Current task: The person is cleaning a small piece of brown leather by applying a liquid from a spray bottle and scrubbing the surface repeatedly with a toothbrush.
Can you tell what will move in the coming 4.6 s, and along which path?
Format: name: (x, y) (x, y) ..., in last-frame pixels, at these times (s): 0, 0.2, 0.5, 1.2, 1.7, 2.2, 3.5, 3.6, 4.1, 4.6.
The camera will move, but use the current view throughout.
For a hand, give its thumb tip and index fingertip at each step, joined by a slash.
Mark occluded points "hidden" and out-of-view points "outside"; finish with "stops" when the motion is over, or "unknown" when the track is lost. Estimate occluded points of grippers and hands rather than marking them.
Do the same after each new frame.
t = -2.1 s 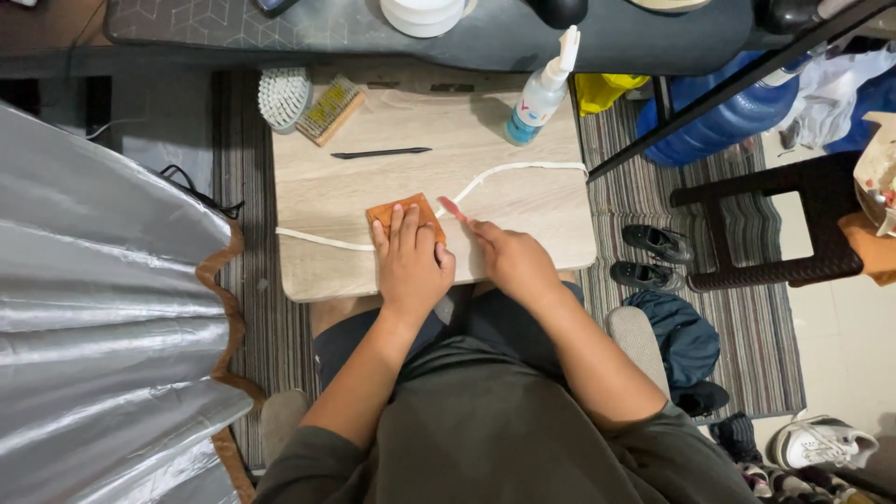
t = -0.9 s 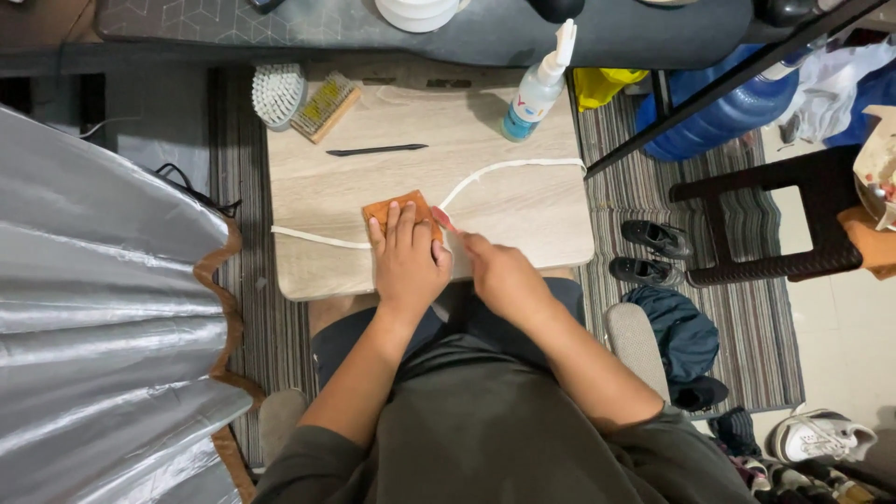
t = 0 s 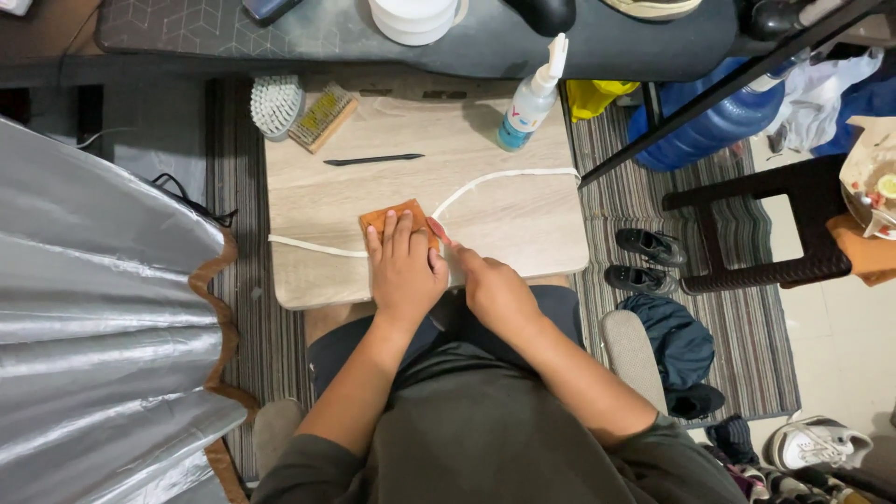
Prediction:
red toothbrush: (444, 237) (440, 231) (443, 224) (458, 216) (445, 231) (478, 198) (448, 226) (453, 221) (463, 209) (473, 200)
right hand: (467, 268)/(458, 255) (464, 260)/(455, 249) (465, 254)/(456, 238) (479, 246)/(473, 234) (466, 257)/(454, 246) (496, 226)/(489, 214) (469, 253)/(459, 239) (474, 246)/(466, 234) (482, 239)/(470, 223) (492, 227)/(483, 214)

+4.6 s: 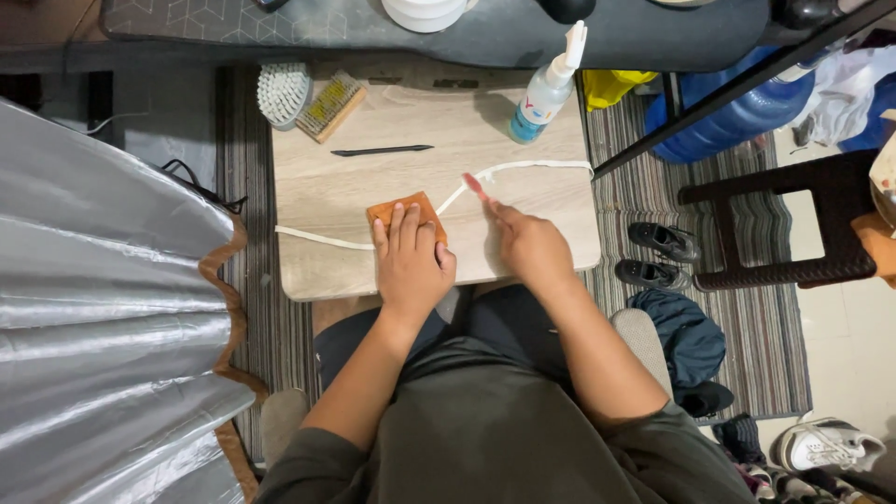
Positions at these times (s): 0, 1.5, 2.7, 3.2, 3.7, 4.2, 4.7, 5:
red toothbrush: (482, 195) (477, 193) (471, 203) (454, 224) (486, 192) (464, 210) (457, 219) (475, 201)
right hand: (501, 222)/(492, 208) (498, 226)/(488, 208) (491, 231)/(483, 217) (473, 249)/(463, 238) (505, 224)/(497, 204) (485, 236)/(476, 222) (479, 243)/(465, 229) (492, 231)/(486, 218)

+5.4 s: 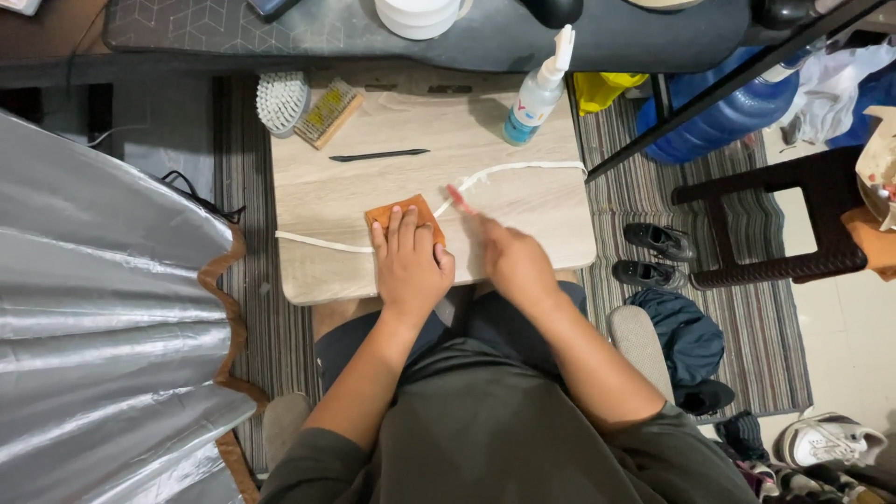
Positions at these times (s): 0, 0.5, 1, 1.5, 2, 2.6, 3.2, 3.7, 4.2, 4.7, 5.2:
red toothbrush: (463, 206) (476, 199) (455, 221) (459, 217) (477, 200) (467, 207) (457, 218) (462, 206) (472, 201) (449, 222) (476, 194)
right hand: (484, 239)/(475, 223) (493, 227)/(487, 213) (476, 246)/(468, 236) (481, 245)/(470, 231) (493, 227)/(487, 213) (485, 233)/(480, 223) (476, 243)/(469, 231) (483, 238)/(474, 222) (488, 229)/(482, 219) (470, 247)/(459, 236) (490, 220)/(484, 207)

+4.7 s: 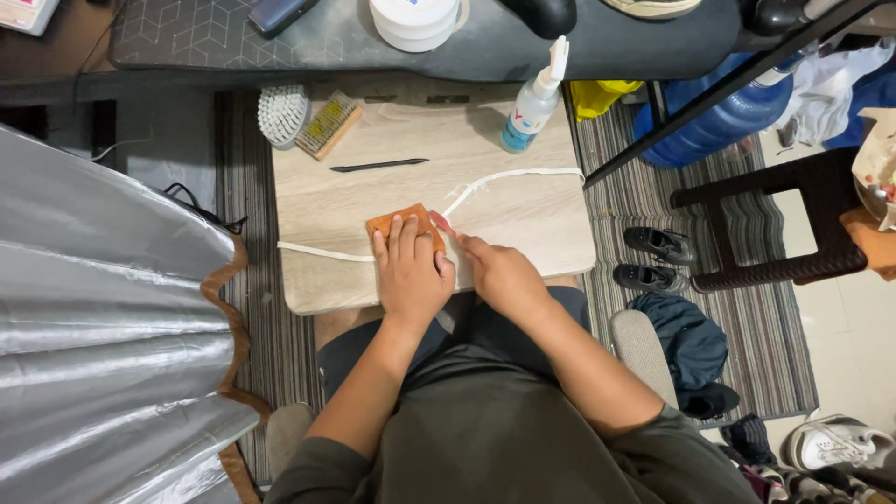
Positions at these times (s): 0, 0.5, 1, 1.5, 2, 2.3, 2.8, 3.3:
red toothbrush: (449, 230) (475, 201) (453, 225) (450, 226) (474, 202) (451, 233) stops
right hand: (470, 254)/(460, 244) (490, 228)/(484, 215) (475, 249)/(465, 239) (470, 252)/(458, 239) (493, 231)/(487, 217) (472, 258)/(460, 245) stops

